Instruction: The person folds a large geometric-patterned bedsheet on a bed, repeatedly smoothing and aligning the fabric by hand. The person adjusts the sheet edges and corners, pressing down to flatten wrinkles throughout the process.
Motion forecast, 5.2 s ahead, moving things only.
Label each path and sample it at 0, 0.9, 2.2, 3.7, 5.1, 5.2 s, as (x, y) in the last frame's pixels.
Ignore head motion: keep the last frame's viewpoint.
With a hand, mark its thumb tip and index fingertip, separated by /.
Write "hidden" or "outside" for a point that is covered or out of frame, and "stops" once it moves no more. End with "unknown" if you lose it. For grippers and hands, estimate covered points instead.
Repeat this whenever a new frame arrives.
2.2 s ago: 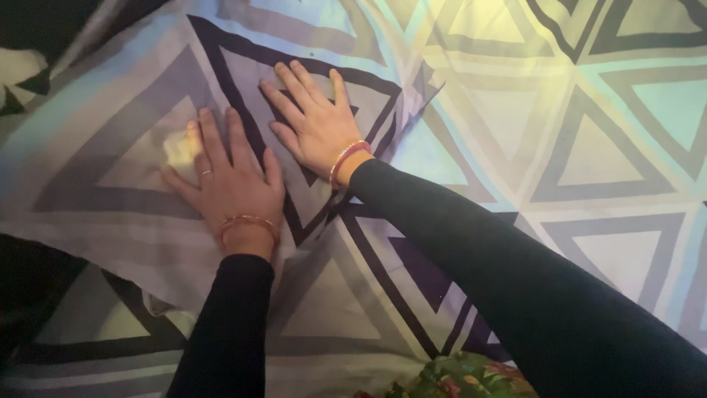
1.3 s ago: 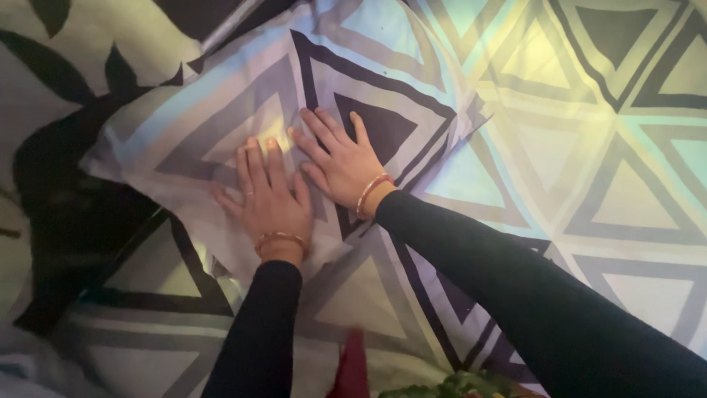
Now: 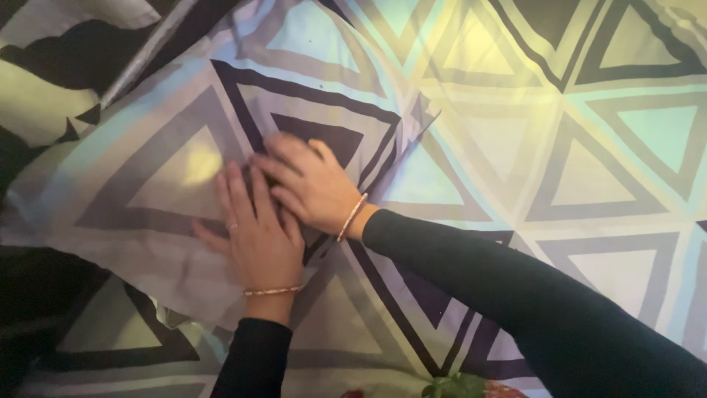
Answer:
triangle-patterned pillow: (232, 166) (241, 151) (235, 157) (227, 134) (215, 155) (213, 163)
left hand: (283, 204)/(255, 172) (333, 156)/(306, 110) (331, 145)/(311, 102) (188, 47)/(161, 36) (276, 224)/(236, 189) (271, 228)/(233, 195)
right hand: (278, 193)/(259, 157) (323, 116)/(324, 72) (348, 56)/(343, 58) (283, 38)/(294, 48) (270, 209)/(253, 171) (270, 223)/(248, 187)

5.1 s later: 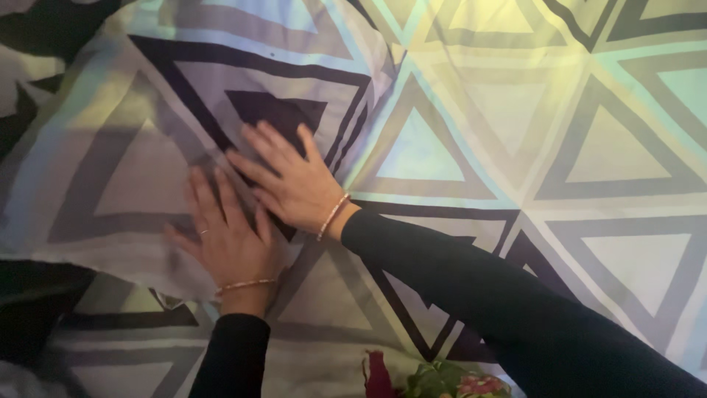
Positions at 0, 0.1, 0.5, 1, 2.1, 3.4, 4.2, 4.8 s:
triangle-patterned pillow: (204, 133) (203, 141) (209, 139) (206, 145) (238, 276) stops
triangle-patterned bedsheet: (497, 199) (497, 199) (497, 199) (497, 199) (381, 258) (373, 269) (378, 321) (425, 363)
left hand: (264, 202)/(222, 167) (261, 206)/(222, 173) (242, 225)/(203, 193) (249, 233)/(209, 198) (220, 350)/(185, 344) (118, 299)/(87, 288) (134, 310)/(93, 300) (250, 389)/(225, 365)
right hand: (258, 187)/(238, 148) (259, 202)/(235, 165) (258, 221)/(229, 190) (263, 234)/(227, 203) (224, 360)/(194, 349) (132, 297)/(113, 278) (216, 353)/(188, 337) outside/(256, 385)

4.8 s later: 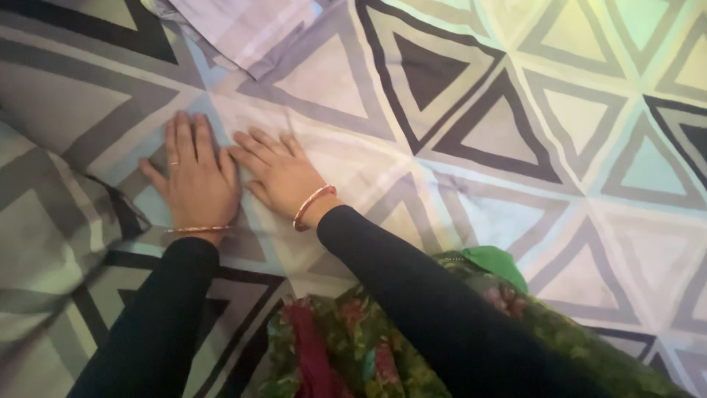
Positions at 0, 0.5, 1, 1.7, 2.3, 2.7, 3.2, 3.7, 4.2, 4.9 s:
triangle-patterned bedsheet: (398, 177) (392, 195) (402, 170) (385, 171) (401, 154) (420, 124) (497, 83) (504, 66) (513, 54) outside
left hand: (223, 154)/(199, 119) (241, 170)/(213, 139) (265, 157)/(236, 128) (293, 163)/(274, 125) (388, 70)/(379, 36) (408, 31)/outside (405, 32)/outside (401, 36)/(390, 0) (413, 26)/outside outside
right hand: (249, 187)/(231, 149) (273, 201)/(250, 168) (290, 185)/(275, 150) (379, 105)/(377, 72) (391, 74)/(388, 41) (410, 30)/outside (423, 2)/outside outside (425, 3)/outside outside

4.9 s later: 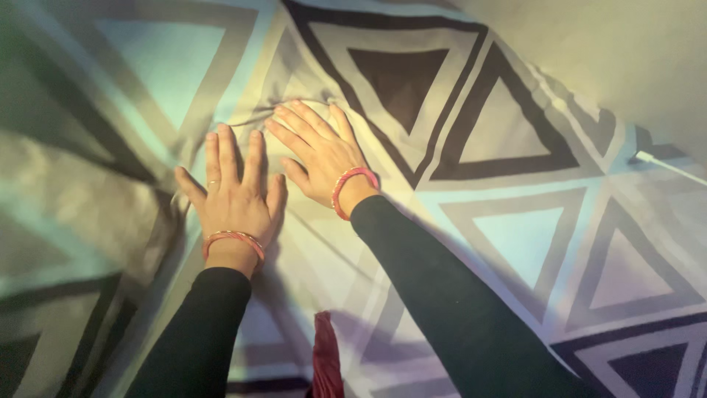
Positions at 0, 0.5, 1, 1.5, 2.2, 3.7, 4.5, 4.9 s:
triangle-patterned bedsheet: (387, 188) (389, 155) (391, 132) (365, 148) (405, 167) (472, 228) (484, 218) (475, 229)
left hand: (278, 178)/(256, 134) (286, 103)/(269, 63) (284, 104)/(266, 61) (284, 111)/(266, 65) (283, 108)/(265, 68) (437, 176)/(409, 142) (429, 178)/(403, 144) (430, 174)/(405, 140)
right hand: (286, 161)/(271, 121) (296, 125)/(285, 82) (299, 129)/(284, 87) (317, 86)/(307, 37) (333, 170)/(320, 125) (434, 139)/(440, 99) (452, 129)/(472, 80) (437, 128)/(462, 82)

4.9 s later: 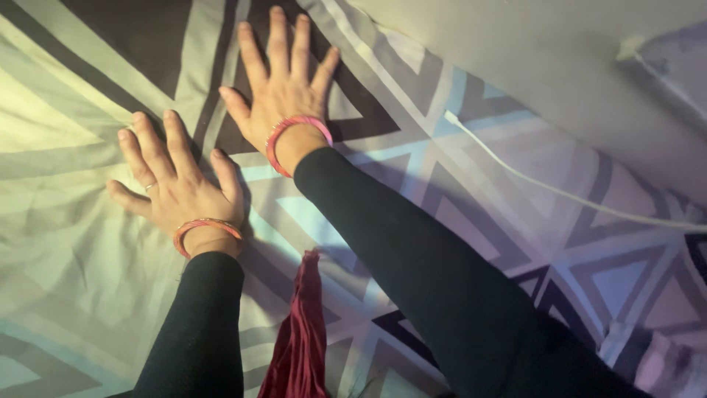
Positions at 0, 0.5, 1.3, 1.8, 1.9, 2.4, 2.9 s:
triangle-patterned bedsheet: (287, 216) (291, 201) (386, 243) (431, 257) (451, 259) (426, 276) (382, 367)
left hand: (219, 156)/(171, 114) (219, 158)/(171, 116) (249, 277)/(196, 268) (401, 222)/(375, 191) (431, 223)/(413, 189) (306, 320)/(268, 305) (309, 357)/(268, 351)
right hand: (226, 93)/(246, 28) (224, 88)/(237, 18) (249, 270)/(219, 239) (383, 184)/(378, 148) (411, 181)/(413, 142) (292, 273)/(276, 239) (289, 338)/(266, 307)

